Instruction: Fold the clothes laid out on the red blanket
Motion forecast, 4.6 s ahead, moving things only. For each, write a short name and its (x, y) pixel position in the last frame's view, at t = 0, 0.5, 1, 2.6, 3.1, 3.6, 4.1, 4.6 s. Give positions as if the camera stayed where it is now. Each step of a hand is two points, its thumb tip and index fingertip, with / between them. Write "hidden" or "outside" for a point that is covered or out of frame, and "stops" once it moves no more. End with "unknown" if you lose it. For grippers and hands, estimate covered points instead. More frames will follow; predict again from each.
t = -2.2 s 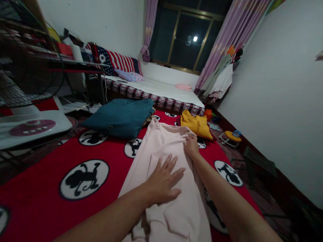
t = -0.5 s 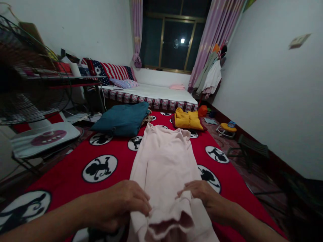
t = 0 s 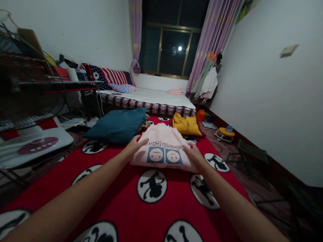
pale pink sweatshirt with smiley print: (163, 148) (164, 152) (164, 151) (170, 150) (173, 138) (179, 159) (180, 165) (182, 164)
left hand: (150, 137)/(145, 134) (144, 157)/(147, 152) (163, 144)/(161, 136) (147, 162)/(149, 162) (134, 151)/(132, 143) (123, 147)/(123, 143) (150, 157)/(151, 150) (170, 157)/(165, 148)
right hand: (184, 144)/(186, 142) (188, 161)/(185, 161) (168, 145)/(171, 139) (143, 153)/(148, 149) (173, 124)/(171, 128) (206, 160)/(204, 158) (203, 156)/(206, 147) (203, 151)/(204, 152)

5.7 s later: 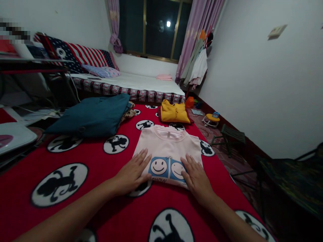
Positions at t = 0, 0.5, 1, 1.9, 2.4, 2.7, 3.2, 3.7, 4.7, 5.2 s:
pale pink sweatshirt with smiley print: (169, 153) (170, 156) (170, 145) (193, 103) (181, 106) (176, 107) (176, 110) stops
dark teal coat: (93, 116) (93, 116) (93, 116) (93, 116) (93, 116) (93, 116) (93, 116) (93, 116) (93, 116) (101, 116)
left hand: (150, 175)/(153, 158) (140, 162)/(134, 155) (170, 170)/(175, 169) (149, 152)/(154, 152) (148, 151)/(153, 152) (149, 152)/(153, 152) (148, 152)/(153, 152) (148, 152)/(153, 152) (116, 121)/(117, 116) (95, 107)/(86, 112)
right hand: (183, 171)/(180, 160) (196, 162)/(200, 155) (174, 150)/(175, 148) (201, 104)/(203, 109) unknown

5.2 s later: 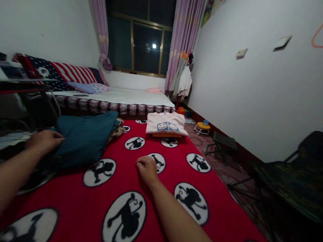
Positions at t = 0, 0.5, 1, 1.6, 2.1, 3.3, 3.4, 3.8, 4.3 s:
dark teal coat: (83, 138) (120, 177) (113, 176) (137, 205) (125, 235) outside outside outside outside
left hand: (76, 130)/(64, 136) (74, 231)/(77, 237) (101, 165)/(93, 148) (124, 201)/(134, 190) (63, 221)/outside (44, 188)/(52, 175) (11, 181)/(17, 170) (37, 190)/(41, 171) (53, 235)/(75, 212)
right hand: (139, 163)/(135, 164) (165, 145)/(157, 145) (131, 213)/(125, 215) (154, 175)/(155, 168) (196, 198)/(196, 190) (161, 178)/(160, 172) (158, 178)/(158, 171) (140, 180)/(151, 151) (174, 219)/(159, 213)

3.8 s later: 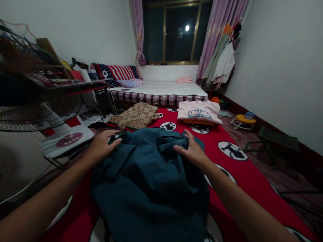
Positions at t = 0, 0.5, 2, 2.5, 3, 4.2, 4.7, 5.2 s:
dark teal coat: (150, 178) (161, 179) (168, 149) (165, 163) (161, 173) (166, 176) (162, 176) (160, 172)
left hand: (121, 141)/(119, 133) (130, 164)/(137, 158) (123, 151)/(122, 155) (142, 153)/(137, 140) (112, 157)/(113, 158) (162, 152)/(166, 145) (162, 155)/(166, 148) (140, 129)/(135, 118)
right hand: (176, 148)/(184, 131) (204, 175)/(191, 169) (221, 162)/(215, 153) (196, 154)/(199, 145) (216, 174)/(207, 168) (223, 159)/(232, 161) (184, 142)/(182, 135) (187, 143)/(184, 139)

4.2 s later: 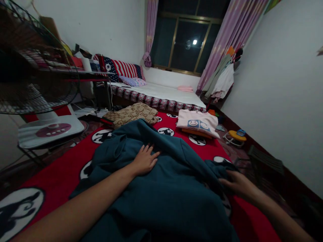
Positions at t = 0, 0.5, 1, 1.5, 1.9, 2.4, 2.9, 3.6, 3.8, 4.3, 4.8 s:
dark teal coat: (156, 185) (154, 185) (151, 181) (155, 173) (156, 183) (156, 183) (154, 184) (158, 172) (154, 172) (154, 168) (154, 168)
left hand: (157, 159)/(161, 151) (156, 162)/(161, 155) (137, 130)/(133, 118) (150, 108)/(151, 107) (157, 142)/(159, 132) (142, 176)/(147, 169) (102, 231)/outside (173, 161)/(171, 149) (173, 161)/(171, 149) (174, 163)/(172, 150) (159, 148)/(158, 140)
right hand: (220, 175)/(228, 179) (182, 151)/(182, 144) (184, 153)/(181, 148) (208, 133)/(207, 130) (197, 161)/(193, 156) (207, 203)/(203, 183) (221, 209)/(211, 195) (192, 153)/(196, 145) (199, 151)/(200, 145) (169, 142)/(166, 134) (170, 138)/(171, 134)

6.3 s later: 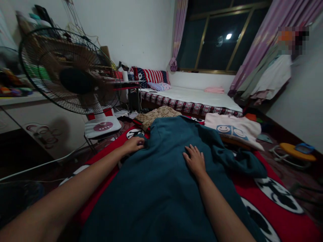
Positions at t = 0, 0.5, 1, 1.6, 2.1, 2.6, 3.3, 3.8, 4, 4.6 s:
dark teal coat: (169, 176) (169, 175) (169, 171) (168, 168) (172, 168) (172, 168) (172, 168) (169, 175) (173, 177) (172, 179)
left hand: (144, 147)/(143, 145) (149, 144)/(150, 133) (139, 126)/(132, 126) (143, 123)/(144, 122) (172, 138)/(174, 131) (187, 141)/(186, 135) (148, 139)/(149, 133) (130, 120)/(130, 119) (170, 107)/(179, 96) (153, 156)/(155, 143)

